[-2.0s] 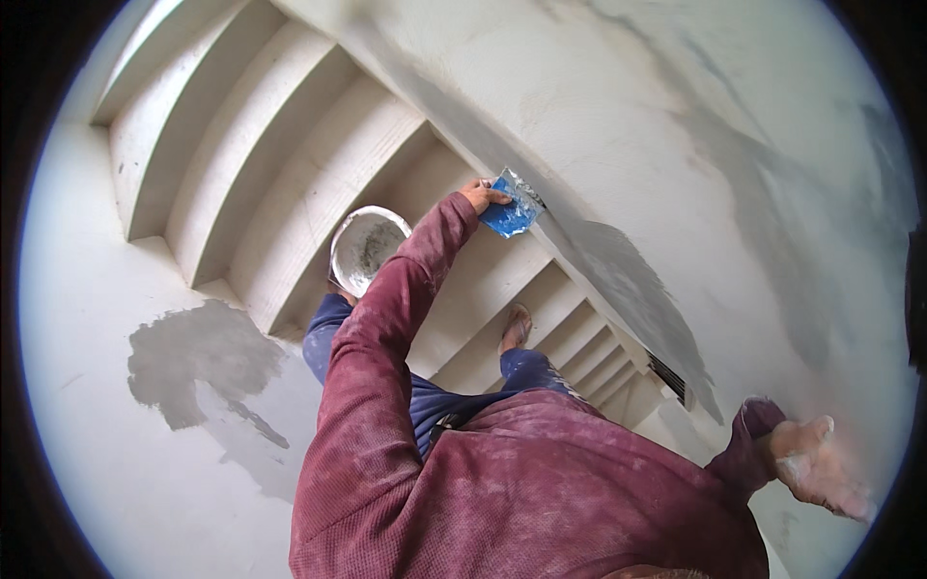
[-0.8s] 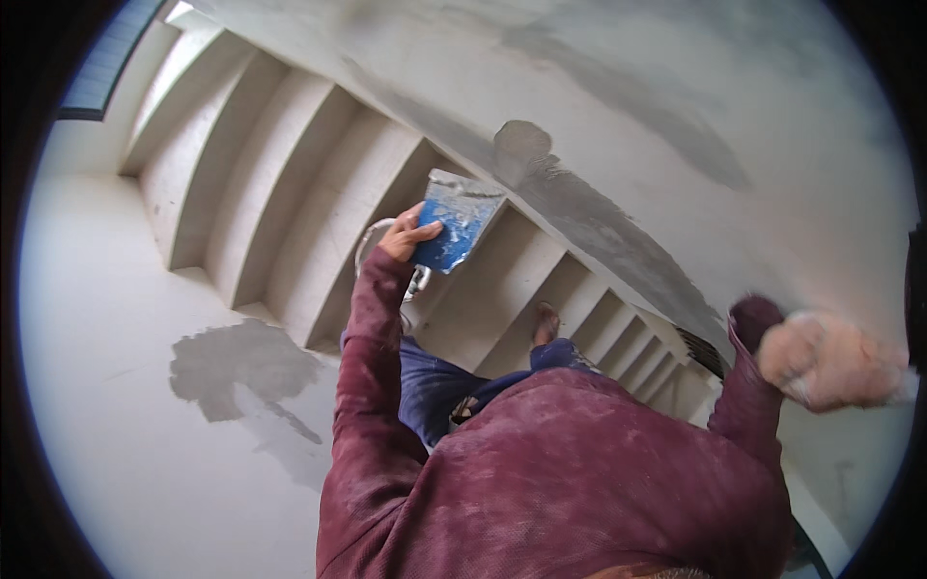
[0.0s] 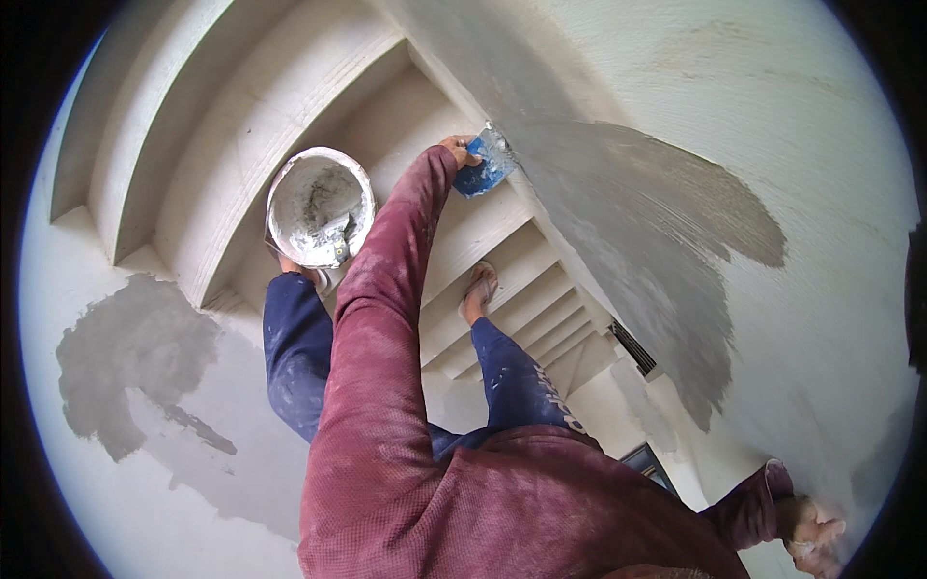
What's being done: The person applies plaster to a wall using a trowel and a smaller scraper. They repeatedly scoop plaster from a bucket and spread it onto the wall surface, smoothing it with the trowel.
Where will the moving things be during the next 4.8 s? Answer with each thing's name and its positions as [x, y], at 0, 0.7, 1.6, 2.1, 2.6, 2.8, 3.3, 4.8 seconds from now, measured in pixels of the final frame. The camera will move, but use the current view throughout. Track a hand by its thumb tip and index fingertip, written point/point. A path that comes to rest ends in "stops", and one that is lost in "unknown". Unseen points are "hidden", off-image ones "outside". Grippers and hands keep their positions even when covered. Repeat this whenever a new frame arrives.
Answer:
blue plaster scraper: [485, 162] [552, 201] [450, 201] [475, 148] [491, 128] [467, 158] [472, 143] [574, 170]
left hand: [482, 160]/[489, 147] [548, 191]/[552, 179] [438, 209]/[446, 174] [469, 149]/[464, 137] [481, 120]/[479, 108] [459, 152]/[466, 144] [468, 140]/[471, 130] [590, 142]/[572, 126]

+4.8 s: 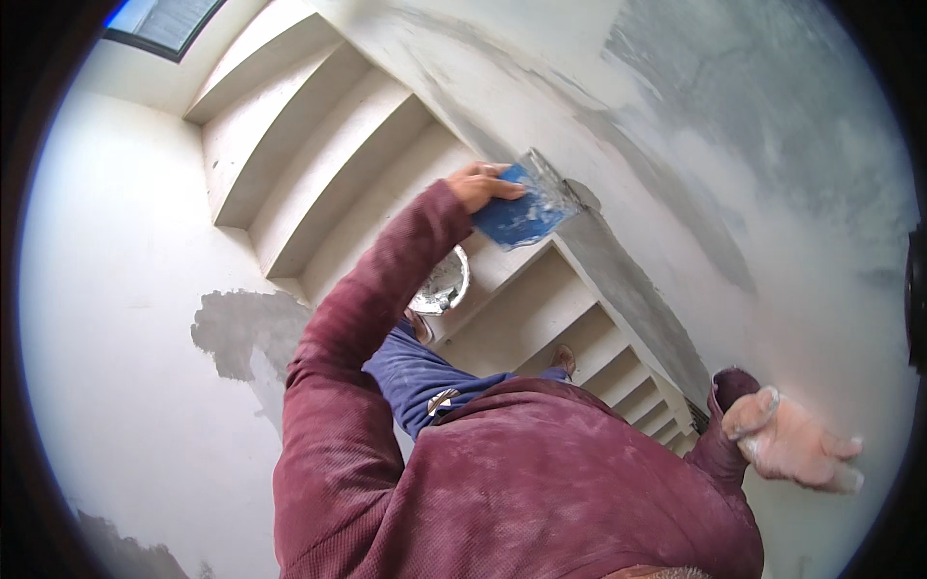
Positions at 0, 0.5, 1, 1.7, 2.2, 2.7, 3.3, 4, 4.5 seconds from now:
blue plaster scraper: [524, 203] [489, 282] [535, 251] [543, 240] [553, 223] [521, 249] [525, 219] [486, 249] [530, 168]
left hand: [521, 187]/[524, 186] [482, 277]/[488, 271] [472, 274]/[466, 263] [458, 246]/[463, 239] [453, 226]/[459, 214] [438, 225]/[442, 217] [440, 229]/[443, 221] [484, 262]/[496, 254] [546, 178]/[515, 160]
right hand: [792, 394]/[835, 477] [514, 306]/[510, 295] [536, 253]/[535, 251] [545, 243]/[550, 238] [561, 232]/[561, 221] [523, 251]/[521, 247] [527, 222]/[528, 217] [504, 266]/[508, 251] unknown

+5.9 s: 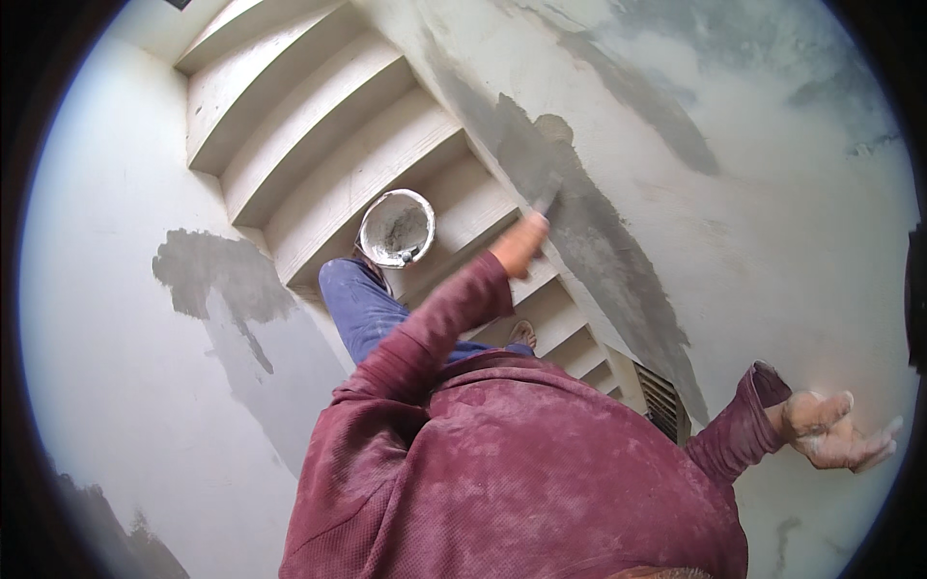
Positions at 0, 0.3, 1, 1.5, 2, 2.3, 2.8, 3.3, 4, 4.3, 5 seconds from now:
blue plaster scraper: [546, 201] [495, 99] [597, 258] [503, 125] [629, 310] [502, 272] [498, 219] [518, 221] [548, 212] [530, 197] [521, 258]
left hand: [547, 213]/[544, 200] [497, 110]/[488, 107] [579, 264]/[581, 235] [503, 139]/[498, 130] [609, 318]/[610, 300] [505, 275]/[508, 269] [498, 223]/[501, 212] [516, 222]/[522, 214] [543, 208]/[551, 201] [513, 205]/[532, 184] [514, 260]/[521, 250]
right hand: [859, 385]/[886, 431] [856, 391]/[885, 435] [857, 396]/[880, 452] [859, 386]/[886, 437] unknown

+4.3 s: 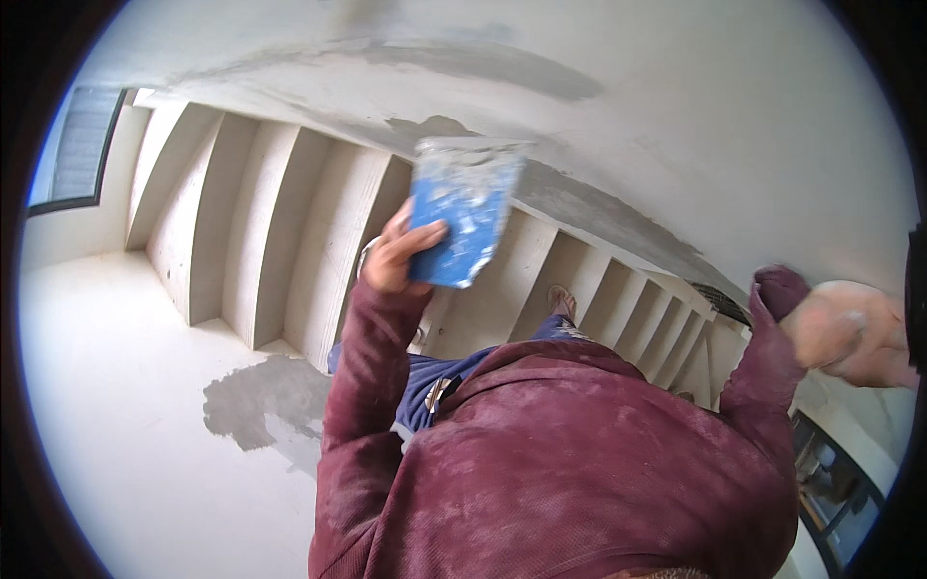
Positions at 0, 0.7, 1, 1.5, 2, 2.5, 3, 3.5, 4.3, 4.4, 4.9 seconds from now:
blue plaster scraper: [462, 211] [515, 240] [513, 221] [509, 213] [508, 206] [501, 207] [490, 245] [520, 228] [474, 273] [472, 272] [446, 173]
left hand: [448, 231]/[459, 195] [510, 246]/[512, 232] [508, 225]/[511, 212] [503, 213]/[506, 202] [501, 201]/[500, 194] [489, 213]/[496, 185] [486, 248]/[487, 233] [510, 232]/[511, 217] [470, 278]/[477, 266] [466, 272]/[476, 262] [457, 190]/[444, 171]
right hand: [811, 342]/[843, 335] [522, 239]/[520, 235] [520, 220]/[517, 219] [518, 213]/[515, 207] [522, 204]/[521, 198] [521, 213]/[518, 200] [500, 236]/[497, 232] [521, 221]/[519, 218] [484, 271]/[481, 257] [513, 276]/[513, 254] [874, 222]/[895, 200]

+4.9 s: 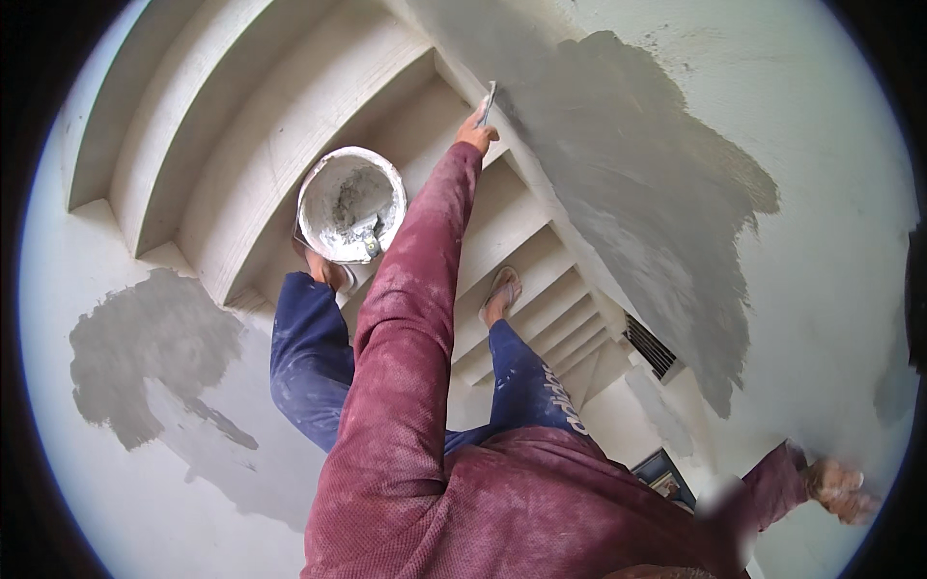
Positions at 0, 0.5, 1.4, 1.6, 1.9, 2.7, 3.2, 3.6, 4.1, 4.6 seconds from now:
blue plaster scraper: [487, 106] [559, 192] [580, 204] [609, 271] [473, 87] [542, 177] [602, 187] [550, 160] [623, 188] [519, 78]
left hand: [491, 134]/[484, 101] [563, 222]/[561, 186] [581, 236]/[579, 202] [593, 289]/[602, 259] [496, 124]/[488, 84] [548, 218]/[546, 178] [601, 224]/[600, 190] [554, 205]/[542, 166] [621, 228]/[610, 191] [539, 127]/[523, 76]

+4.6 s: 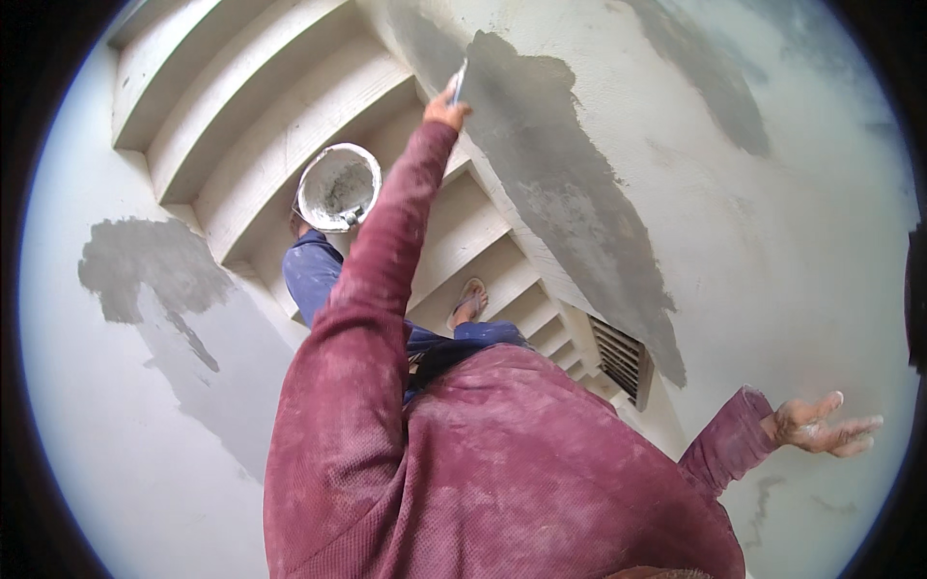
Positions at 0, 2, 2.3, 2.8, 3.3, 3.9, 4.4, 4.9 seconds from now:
blue plaster scraper: [458, 83] [440, 245] [411, 168] [456, 137] [536, 230] [469, 134] [500, 264] [340, 153]
left hand: [471, 114]/[462, 82] [436, 250]/[442, 238] [410, 189]/[411, 161] [455, 144]/[455, 122] [529, 254]/[536, 228] [473, 154]/[469, 132] [496, 273]/[509, 255] [328, 169]/[341, 146]
right hand: [842, 390]/[873, 411] [760, 370]/[789, 344] [496, 293]/[495, 273] [460, 364]/[461, 346] [470, 383]/[474, 365] [459, 368]/[463, 352] [465, 362]/[467, 349] [435, 263]/[437, 258]

